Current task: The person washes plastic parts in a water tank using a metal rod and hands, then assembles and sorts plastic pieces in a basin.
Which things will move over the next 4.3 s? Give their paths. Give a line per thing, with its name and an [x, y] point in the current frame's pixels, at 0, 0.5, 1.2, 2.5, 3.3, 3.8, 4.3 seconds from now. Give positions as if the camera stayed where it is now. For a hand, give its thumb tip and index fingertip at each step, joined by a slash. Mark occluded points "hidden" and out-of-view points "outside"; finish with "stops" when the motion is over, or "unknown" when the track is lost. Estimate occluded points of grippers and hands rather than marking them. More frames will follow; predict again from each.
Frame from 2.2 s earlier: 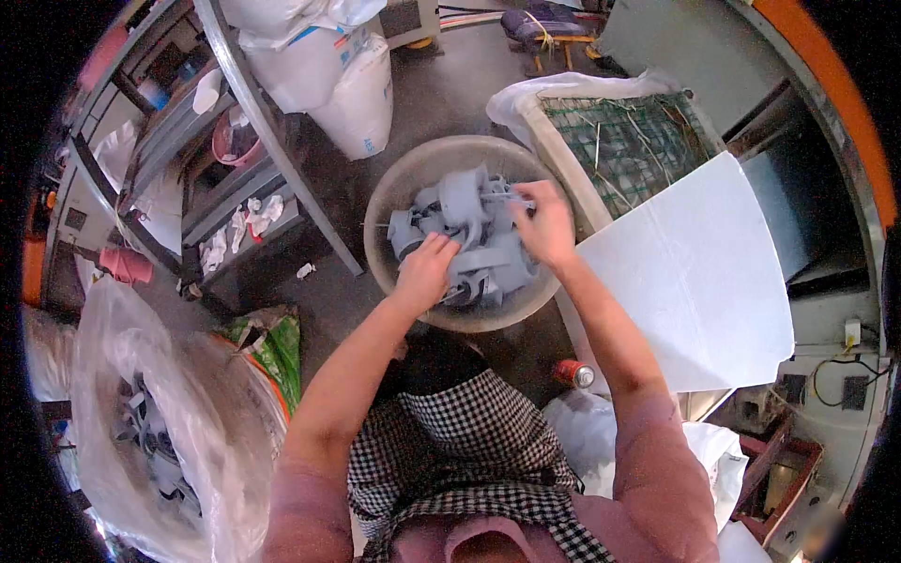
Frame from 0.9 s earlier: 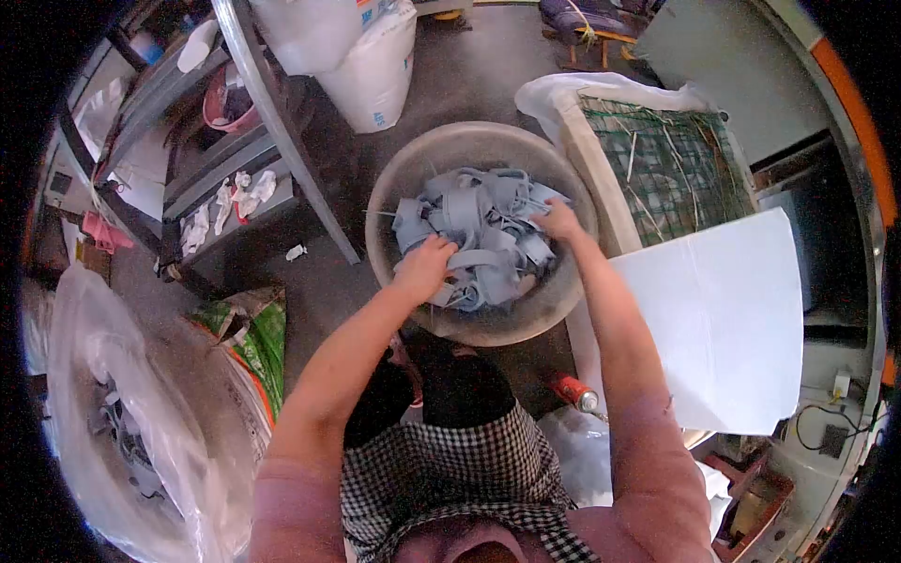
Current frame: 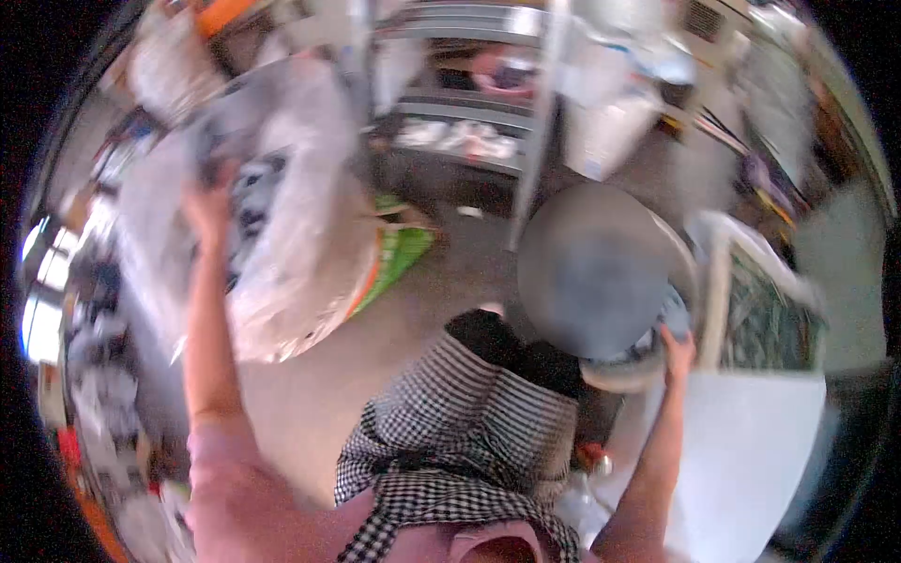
white foam board: [732, 464] [732, 464] [732, 464] [732, 464] [721, 461] [747, 458] [711, 444]
grey plastic ring with handle: [673, 312] [631, 267] [609, 283] [821, 340] [771, 483] stops
left hand: [236, 169]/[211, 175] [604, 237]/[612, 197] [594, 265]/[599, 252] [576, 266]/[582, 225] [743, 494]/[784, 498] [765, 504]/[806, 505] [723, 509]/[745, 507]
right hand: [662, 325]/[676, 320] [636, 314]/[654, 293] [639, 283]/[642, 266] [804, 412]/[804, 420] [770, 531]/[759, 528] [708, 476]/[712, 468] [655, 522]/[656, 526]

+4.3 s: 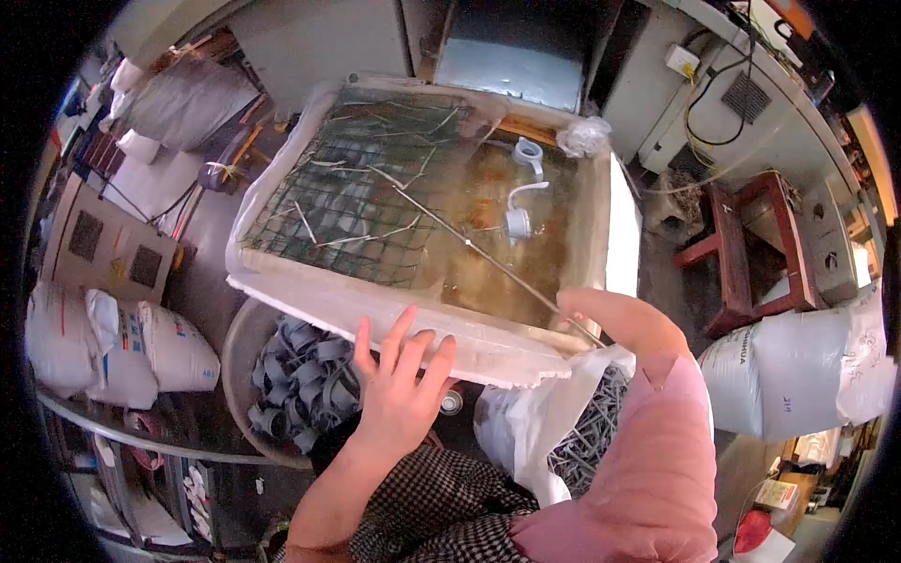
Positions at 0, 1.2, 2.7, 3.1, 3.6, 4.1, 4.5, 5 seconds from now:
white foam board: [408, 335] [416, 328] [420, 322] stops
long metal rod: [500, 267] [666, 297] [674, 227] [608, 222] [637, 244] [631, 232] [649, 227] [629, 256]
grey plastic ring with handle: [529, 155] [529, 155] [531, 160] [505, 170] [467, 188] [464, 202] [459, 225] [455, 242]
grey plastic ring with handle: [520, 215] [517, 261] hidden hidden hidden hidden hidden hidden
left hand: [449, 380]/[448, 345] [444, 380]/[446, 356] [436, 371]/[440, 355] [423, 364]/[432, 348] [423, 364]/[431, 350] [419, 369]/[429, 357] stops
right hand: [561, 323]/[570, 317] [697, 311]/[695, 302] [689, 235]/[690, 231] [610, 226]/[614, 228] [664, 251]/[661, 246] [654, 241]/[652, 234] [676, 236]/[671, 225] [641, 261]/[640, 254]

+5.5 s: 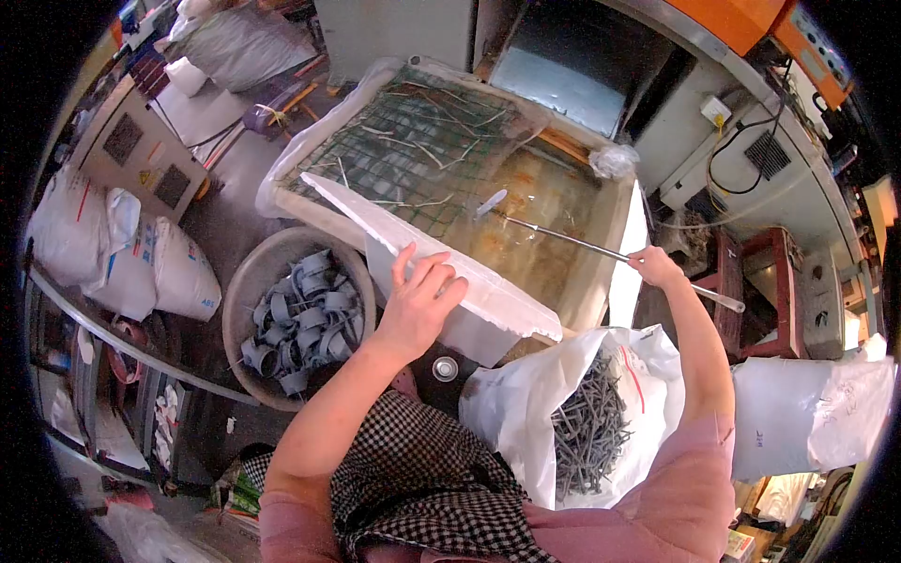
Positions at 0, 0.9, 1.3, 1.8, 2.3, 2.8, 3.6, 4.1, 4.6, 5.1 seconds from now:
white foam board: [436, 272] [436, 274] [436, 275] [433, 275] [434, 275] [432, 277] [458, 228] stops
long metal rod: [619, 258] [593, 260] [575, 262] [539, 243] [572, 259] [534, 246] [675, 268] hidden hidden hidden
grey plastic ring with handle: [489, 204] [462, 224] hidden hidden hidden hidden hidden hidden hidden hidden
right hand: [632, 264]/[629, 258] [602, 263]/[602, 260] [581, 265]/[581, 263] [537, 246]/[533, 241] [594, 266]/[590, 260] [539, 251]/[536, 247] [705, 284]/[703, 277] [630, 196]/[633, 190] [311, 313]/[298, 303] [327, 347]/[329, 319]

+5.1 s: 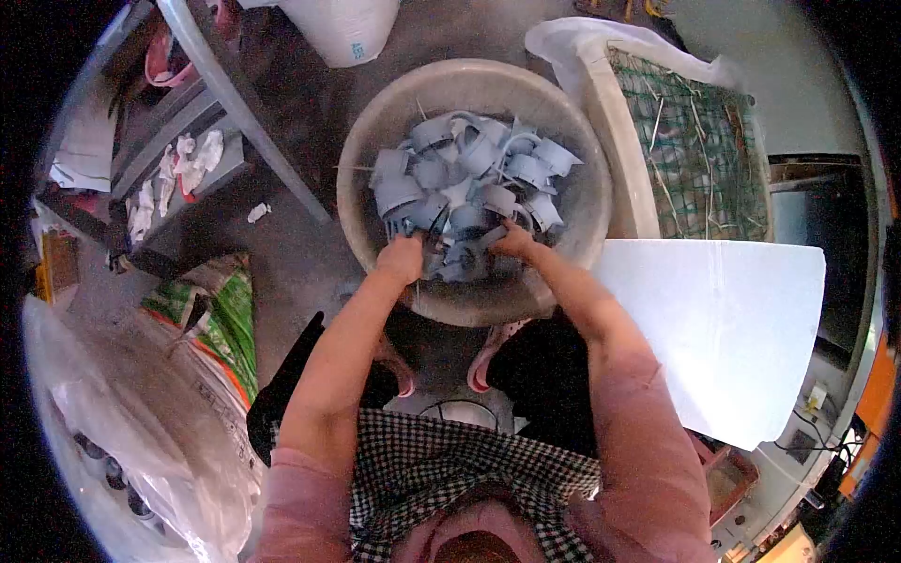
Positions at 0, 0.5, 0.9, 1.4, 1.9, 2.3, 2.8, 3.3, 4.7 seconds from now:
bunch of grey plastic handles: hidden [512, 215] [506, 261] [533, 255] [520, 248] [496, 221] [509, 166] [548, 165] [347, 130]
left hand: [415, 258]/[416, 238] [466, 200]/[515, 154] [444, 250]/[453, 228] [448, 242]/[466, 181] [412, 197]/[399, 171] [502, 232]/[485, 226] [560, 270]/[534, 261] [575, 295]/[553, 266] [383, 183]/[375, 183]
right hand: [488, 253]/[506, 217] [534, 255]/[505, 230] [542, 272]/[505, 245] [579, 266]/[582, 207] [562, 235]/[560, 207] [540, 250]/[530, 218] [557, 234]/[585, 188] [553, 237]/[560, 204] [505, 171]/[491, 144]

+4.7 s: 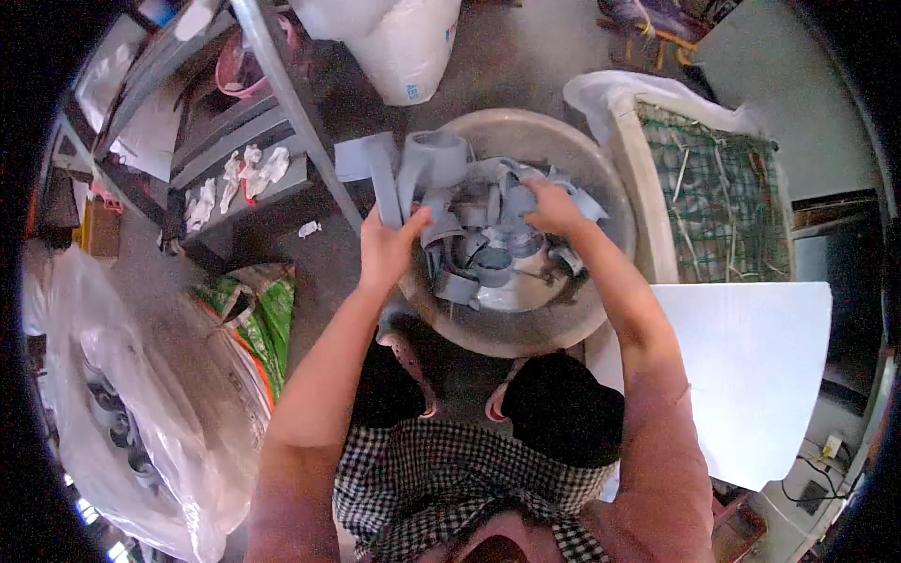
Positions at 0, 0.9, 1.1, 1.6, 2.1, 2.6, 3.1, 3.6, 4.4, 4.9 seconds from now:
bunch of grey plastic handles: [401, 166] [499, 204] [513, 196] [217, 260] [101, 491] hidden hidden hidden hidden hidden
grey plastic ring with handle: hidden hidden hidden hidden [492, 281] [462, 276] [530, 263] [546, 238] [543, 244] [528, 269]
left hand: [427, 214]/[420, 213] [468, 296]/[454, 253] [480, 288]/[467, 244] [234, 370]/[211, 337] [89, 452]/[88, 468] [386, 294]/[397, 254] [438, 195]/[431, 168] [502, 294]/[509, 249] [485, 288]/[492, 262] [534, 352]/[524, 317]
right hand: [534, 214]/[523, 189] [556, 277]/[551, 245] [571, 254]/[575, 222] [591, 248]/[598, 232] [499, 304]/[495, 263] [470, 289]/[472, 261] [546, 269]/[535, 247] [569, 213]/[541, 215] [617, 232]/[519, 275] [564, 261]/[584, 229]

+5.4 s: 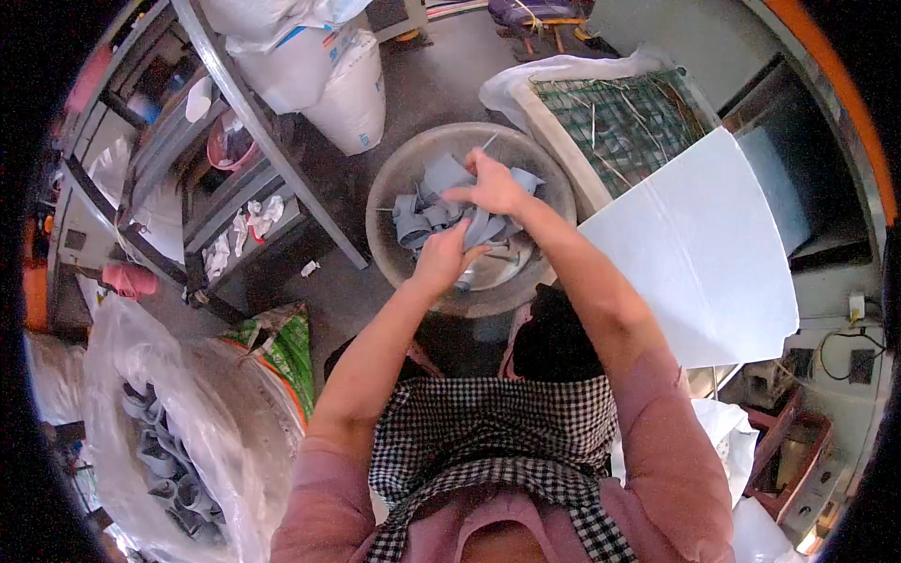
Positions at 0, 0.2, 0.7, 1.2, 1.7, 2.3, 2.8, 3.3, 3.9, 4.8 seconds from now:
grey plastic ring with handle: [450, 186] [448, 183] [452, 195] [448, 201] [491, 171] [789, 177] hidden hidden hidden hidden
grey plastic ring with handle: hidden hidden hidden hidden [466, 230] [383, 203] [379, 200] [381, 212] [354, 191] [467, 231]
grey plastic ring with handle: hidden hidden hidden hidden hidden [518, 226] [498, 204] [472, 188] [474, 182] [443, 176]
left hand: [487, 250]/[470, 223] [491, 252]/[472, 223] [482, 233]/[466, 215] [484, 240]/[463, 210] [452, 230]/[433, 232] [378, 204]/[375, 215] [383, 193]/[386, 202] [408, 193]/[418, 201] [397, 198]/[403, 199] [464, 255]/[471, 243]
right hand: [445, 200]/[465, 174] [448, 201]/[459, 176] [462, 177]/[481, 163] [452, 208]/[464, 185] [507, 151]/[511, 148] [790, 152]/[798, 135] [518, 231]/[526, 202] [491, 199]/[480, 183] [519, 187]/[502, 151] [446, 196]/[466, 162]

